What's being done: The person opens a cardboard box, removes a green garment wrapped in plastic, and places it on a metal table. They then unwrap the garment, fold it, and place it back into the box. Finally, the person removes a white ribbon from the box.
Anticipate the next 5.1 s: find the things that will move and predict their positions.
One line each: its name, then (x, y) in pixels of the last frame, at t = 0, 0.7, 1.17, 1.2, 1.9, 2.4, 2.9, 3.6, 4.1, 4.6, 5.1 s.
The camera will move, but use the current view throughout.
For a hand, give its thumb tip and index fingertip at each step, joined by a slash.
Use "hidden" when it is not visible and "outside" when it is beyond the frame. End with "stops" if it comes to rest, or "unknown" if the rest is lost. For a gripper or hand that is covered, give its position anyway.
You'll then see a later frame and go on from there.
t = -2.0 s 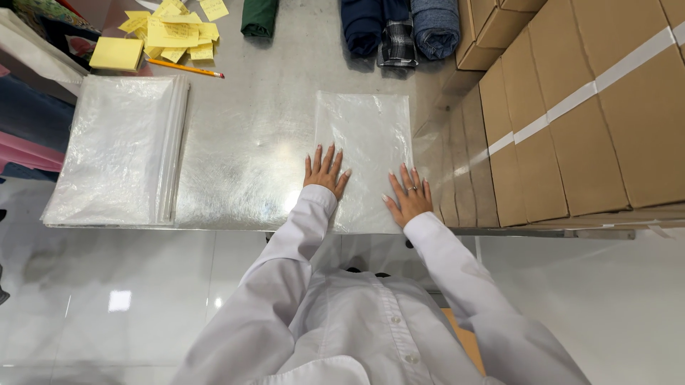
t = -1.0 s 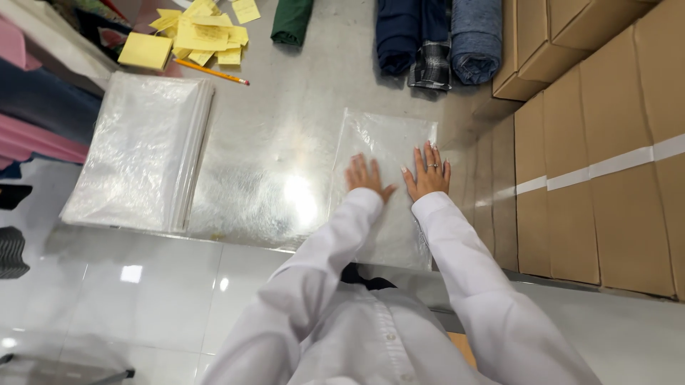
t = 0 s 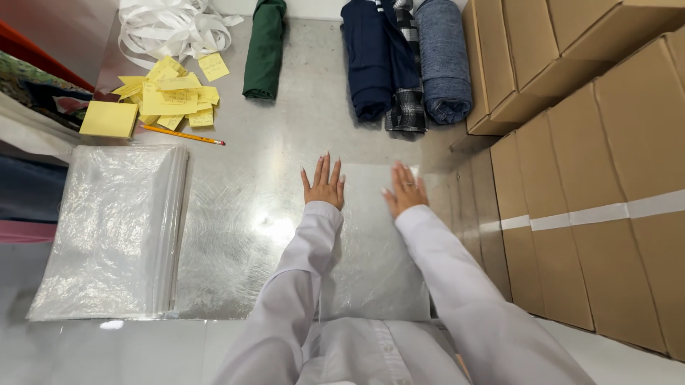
clear plastic bag: (374, 237) (375, 230) (373, 231) (373, 231) (371, 235) (271, 246) (128, 221) (164, 221) (139, 229) (152, 228) (167, 229)
left hand: (343, 178)/(340, 160) (341, 246)/(331, 224) (338, 246)/(329, 225) (338, 246)/(329, 225) (330, 244)/(322, 237) (204, 227)/(199, 225) (31, 227)/(24, 223) (104, 231)/(83, 219) (122, 242)/(110, 222) (128, 241)/(117, 222) (149, 181)/(145, 160)
right hand: (383, 191)/(392, 168) (388, 183)/(397, 163) (382, 256)/(385, 232) (392, 257)/(396, 233) (412, 233)/(419, 230) (315, 223)/(320, 221) (185, 211)/(193, 209) (206, 217)/(215, 213) (148, 259)/(149, 233) (159, 212)/(167, 182) (159, 215)/(170, 186)

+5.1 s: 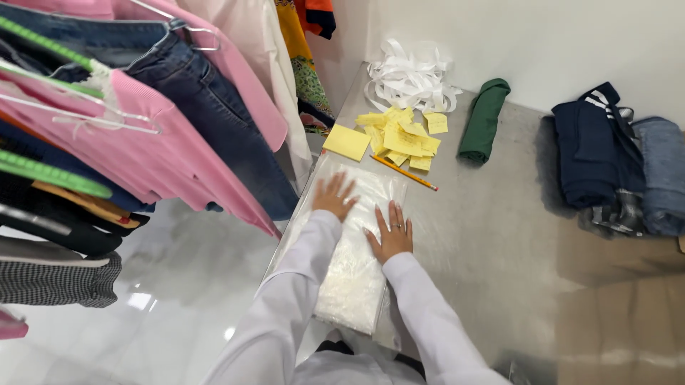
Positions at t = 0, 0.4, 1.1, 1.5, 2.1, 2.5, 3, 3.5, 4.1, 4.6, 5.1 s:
clear plastic bag: (355, 244) (354, 252) (358, 248) (350, 230) (336, 230) (302, 184) stops
left hand: (359, 198)/(356, 179) (349, 188)/(342, 172) (334, 218)/(331, 199) (308, 247)/(304, 228) (324, 249)/(314, 228) (457, 248)/(451, 236) (522, 237)/(513, 229) (477, 250)/(468, 227) (496, 230)/(488, 210) outside outside
right hand: (365, 231)/(375, 208) (368, 228)/(376, 209) (383, 212)/(391, 191) (338, 234)/(336, 209) (413, 288)/(408, 264) (548, 297)/(548, 284) (639, 306)/(636, 295) (645, 294)/(652, 282) (655, 301)/(653, 294) outside outside

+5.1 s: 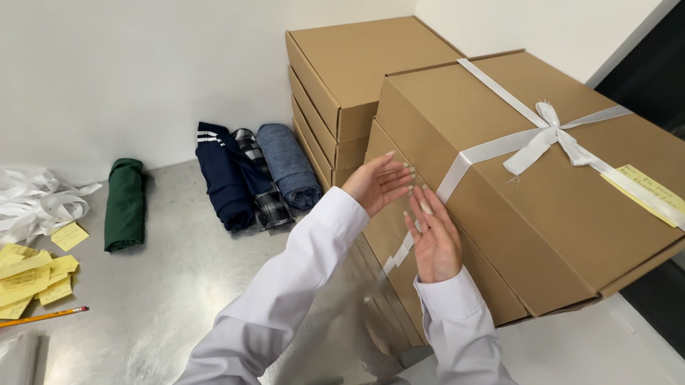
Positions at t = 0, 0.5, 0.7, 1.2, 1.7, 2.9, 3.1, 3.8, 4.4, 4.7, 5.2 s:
brown cardboard box: (530, 171) (526, 166) (524, 168) (541, 165) (567, 158) (178, 382) (193, 336) (202, 306) stops
yellow sticky note: (645, 192) (645, 192) (645, 192) (645, 192) (645, 192) (645, 192) (645, 192) (282, 261) (269, 241) (148, 303) outside
left hand: (392, 153)/(403, 165) (390, 148)/(399, 165) (392, 148)/(399, 168) (428, 93)/(410, 144) (472, 123)/(432, 132) outside outside (185, 360)/(193, 356) (142, 377)/(152, 372) (120, 354)/(121, 337) (8, 364)/(20, 355)
right hand: (426, 214)/(428, 190) (419, 209)/(421, 185) (425, 210)/(424, 186) (433, 211)/(422, 188) (446, 215)/(435, 197) outside (257, 377)/(273, 375) (291, 252)/(301, 242) (280, 230)/(281, 228) (175, 281)/(173, 272) (129, 299)/(130, 293)

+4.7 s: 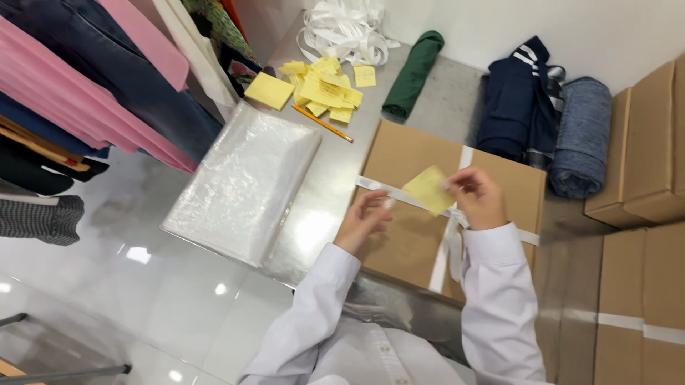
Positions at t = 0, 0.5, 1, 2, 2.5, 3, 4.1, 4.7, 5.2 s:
yellow sticky note: (429, 190) (314, 139) (326, 99) (319, 99) stops
white ribbon: (455, 214) (455, 214) (455, 214) (444, 213) (449, 211) (441, 211) (465, 214) (456, 216) (457, 212)
left hand: (389, 209)/(384, 194) (310, 152)/(313, 150) (320, 113)/(319, 115) (435, 223)/(433, 217) (438, 201)/(430, 199) (397, 226)/(391, 225) (445, 223)/(441, 208) (414, 192)/(413, 190) (429, 204)/(429, 194)
right hand: (445, 186)/(452, 178) (379, 162)/(382, 158) (383, 161)/(386, 160) (442, 231)/(451, 231) (445, 235)/(451, 235) (450, 235)/(457, 234) (480, 236)/(486, 226) (501, 222)/(493, 212) (508, 230)/(523, 215)

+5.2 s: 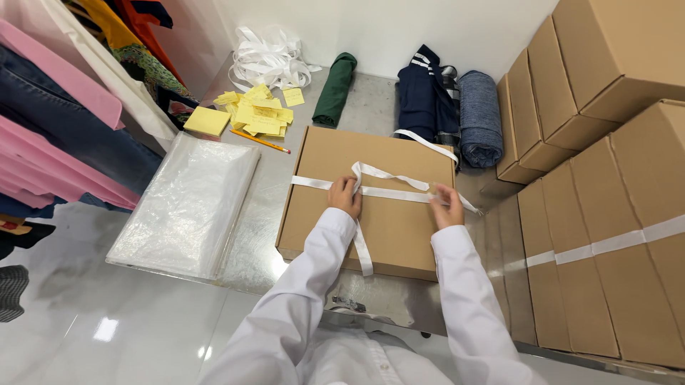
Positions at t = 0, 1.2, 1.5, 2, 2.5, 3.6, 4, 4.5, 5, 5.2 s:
brown cardboard box: (369, 198) (369, 198) (369, 198) (369, 198) (369, 198) (369, 198) (357, 208) (353, 203) (347, 214) (343, 214)
white ribbon: (380, 190) (342, 198) (329, 235) (332, 283) (333, 294) (337, 288) (330, 297) (325, 300) (322, 309) (315, 303)
left hand: (361, 192)/(358, 182) (285, 176)/(280, 180) (256, 206)/(255, 220) (262, 254)/(269, 258) (318, 286)/(320, 289) (346, 297)/(338, 298) (342, 315)/(344, 303) (335, 325)/(330, 323) (340, 345)/(342, 326) (325, 331)/(320, 320)
right hand: (428, 199)/(436, 183) (436, 202)/(441, 210) (427, 233)/(430, 245) (441, 280)/(443, 282) (365, 306)/(368, 302) (356, 313)/(359, 302) (336, 279)/(343, 278) (355, 259)/(362, 261) (337, 262)/(337, 266) (323, 267)/(331, 277)

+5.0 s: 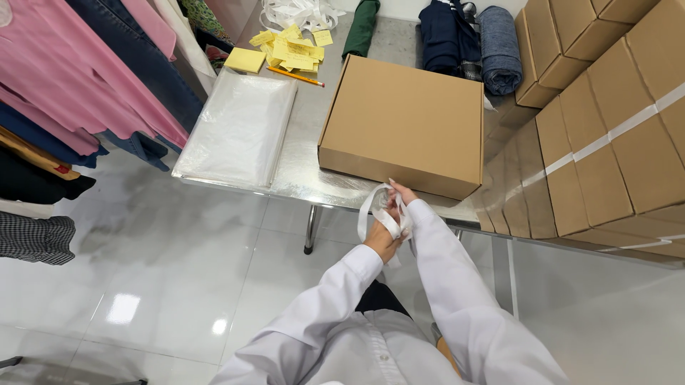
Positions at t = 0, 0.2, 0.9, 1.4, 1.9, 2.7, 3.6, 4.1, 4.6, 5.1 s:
brown cardboard box: (405, 125) (404, 122) (404, 122) (404, 122) (404, 122) (404, 122) (404, 122) (404, 122) (404, 122) (410, 138)
white ribbon: (383, 214) (374, 212) (395, 203) (409, 207) (387, 229) (386, 222) (371, 225) (338, 176) (340, 106) (326, 52)
left hand: (412, 227)/(409, 217) (393, 223)/(385, 218) (389, 199)/(386, 204) (402, 203)/(407, 202) (391, 220)/(390, 230) (398, 215)/(388, 228) (385, 204)/(386, 205) (329, 145)/(334, 155) (322, 77)/(327, 84) (308, 24)/(314, 30)
right hand: (388, 180)/(388, 185) (376, 186)/(383, 196) (400, 190)/(407, 199) (410, 214)/(416, 209) (399, 198)/(403, 197) (411, 193)/(399, 202) (375, 220)/(370, 216) (378, 148)/(374, 143) (373, 81)/(364, 85) (372, 62)/(381, 58)

